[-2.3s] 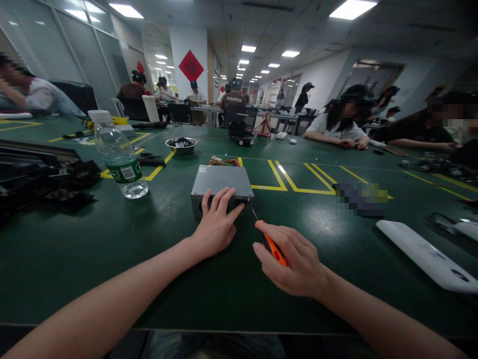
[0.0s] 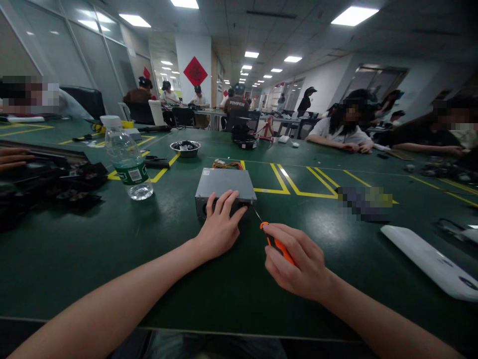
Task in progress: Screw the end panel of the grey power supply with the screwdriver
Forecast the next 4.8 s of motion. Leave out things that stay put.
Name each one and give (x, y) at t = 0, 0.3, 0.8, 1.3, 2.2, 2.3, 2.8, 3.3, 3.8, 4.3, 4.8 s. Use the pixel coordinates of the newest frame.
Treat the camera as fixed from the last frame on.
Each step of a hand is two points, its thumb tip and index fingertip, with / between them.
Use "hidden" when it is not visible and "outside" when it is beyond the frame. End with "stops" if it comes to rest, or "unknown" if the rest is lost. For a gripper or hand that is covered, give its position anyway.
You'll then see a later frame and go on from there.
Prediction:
orange and black screwdriver: (271, 237) (276, 234) (279, 231) (275, 234) (270, 236) (270, 238) (272, 235) (275, 234) (271, 237) (265, 241) (262, 238)
right hand: (269, 248)/(266, 250) (271, 246)/(267, 245) (274, 241)/(270, 238) (270, 245)/(262, 241) (266, 251)/(261, 246) (263, 253)/(262, 247) (262, 254)/(266, 251) (266, 248)/(270, 248) (267, 247)/(269, 248) (264, 256)/(264, 257) (261, 253)/(259, 253)

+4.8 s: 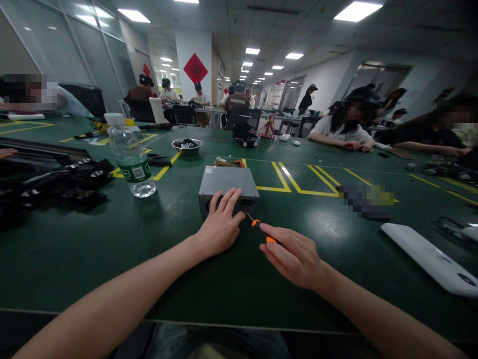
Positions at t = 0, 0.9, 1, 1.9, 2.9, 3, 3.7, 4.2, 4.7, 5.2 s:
orange and black screwdriver: (265, 234) (261, 237) (261, 236) (256, 238) (265, 229) (266, 230) (256, 239) (256, 241) (256, 239) (262, 231)
left hand: (234, 225)/(242, 217) (238, 225)/(249, 208) (238, 226)/(250, 206) (239, 227)/(249, 206) (230, 209)/(240, 203) (232, 207)/(241, 194) (232, 208)/(241, 191) (233, 209)/(241, 191) (233, 208)/(242, 192) (231, 210)/(239, 196)
right hand: (265, 249)/(263, 249) (261, 252)/(255, 251) (261, 251)/(255, 250) (251, 256)/(246, 252) (263, 245)/(261, 241) (263, 246)/(262, 241) (256, 258)/(248, 253) (254, 256)/(246, 252) (256, 253)/(249, 251) (257, 246)/(259, 243)

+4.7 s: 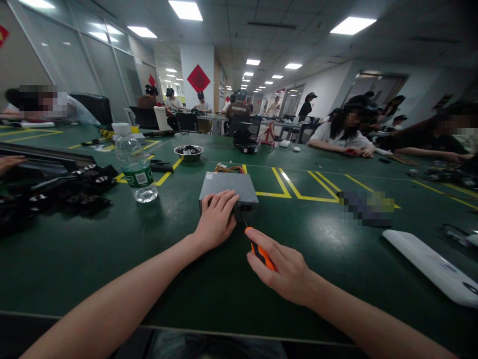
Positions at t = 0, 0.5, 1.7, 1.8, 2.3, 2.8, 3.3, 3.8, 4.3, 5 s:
orange and black screwdriver: (255, 244) (260, 237) (260, 240) (262, 239) (261, 241) (258, 243) (259, 241) (261, 238) stops
right hand: (254, 258)/(248, 256) (255, 252)/(257, 248) (260, 254)/(251, 250) (259, 253)/(254, 250) (259, 252)/(250, 249) (255, 255)/(245, 251) (259, 252)/(248, 249) (260, 251)/(254, 249) (262, 248)/(258, 244) (266, 251)/(256, 245)

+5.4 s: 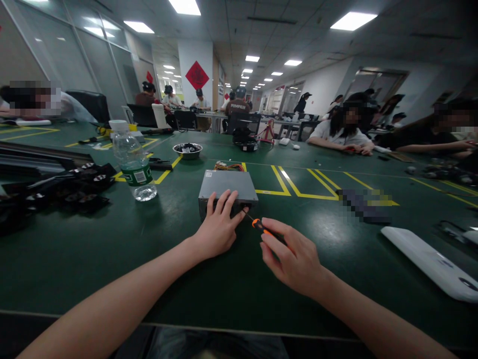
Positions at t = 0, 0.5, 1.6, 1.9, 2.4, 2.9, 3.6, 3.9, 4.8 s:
orange and black screwdriver: (266, 231) (267, 231) (257, 243) (263, 234) (265, 235) (281, 232) (284, 229) (283, 228) (265, 240)
left hand: (234, 229)/(248, 209) (233, 228)/(247, 210) (236, 207)/(241, 196) (237, 206)/(241, 196) (236, 206)/(240, 197) (235, 215)/(244, 207) (236, 223)/(248, 209) stops
right hand: (266, 245)/(261, 239) (265, 241)/(262, 236) (258, 258)/(253, 254) (261, 251)/(261, 245) (267, 251)/(262, 250) (284, 243)/(282, 245) (284, 238)/(284, 240) (284, 238)/(282, 238) (258, 260)/(255, 260)

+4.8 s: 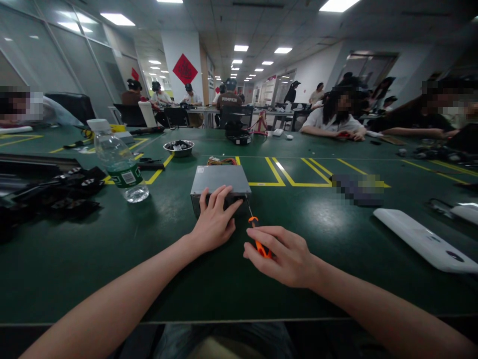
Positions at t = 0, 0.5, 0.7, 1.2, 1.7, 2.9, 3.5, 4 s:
orange and black screwdriver: (256, 231) (258, 231) (259, 228) (267, 221) (265, 228) (267, 230) stops
right hand: (250, 251)/(247, 251) (255, 255)/(246, 249) (255, 251)/(252, 246) (264, 232)/(262, 228) (262, 242)/(254, 235) (266, 243)/(263, 233) (264, 246)/(266, 234) (266, 247)/(264, 234)

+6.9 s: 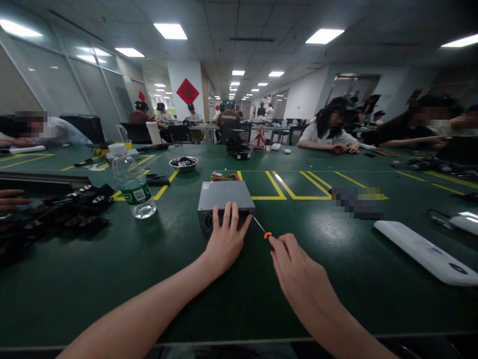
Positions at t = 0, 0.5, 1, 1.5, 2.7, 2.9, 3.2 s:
orange and black screwdriver: (273, 243) (268, 242) (266, 244) (271, 238) (262, 239) stops
left hand: (244, 235)/(251, 215) (245, 236)/(252, 214) (246, 236)/(252, 215) (245, 236)/(252, 215) (230, 236)/(238, 231) stops
right hand: (282, 250)/(270, 240) (266, 259)/(264, 260) (264, 261)/(259, 258) (268, 247)/(270, 246) (261, 250)/(258, 251) stops

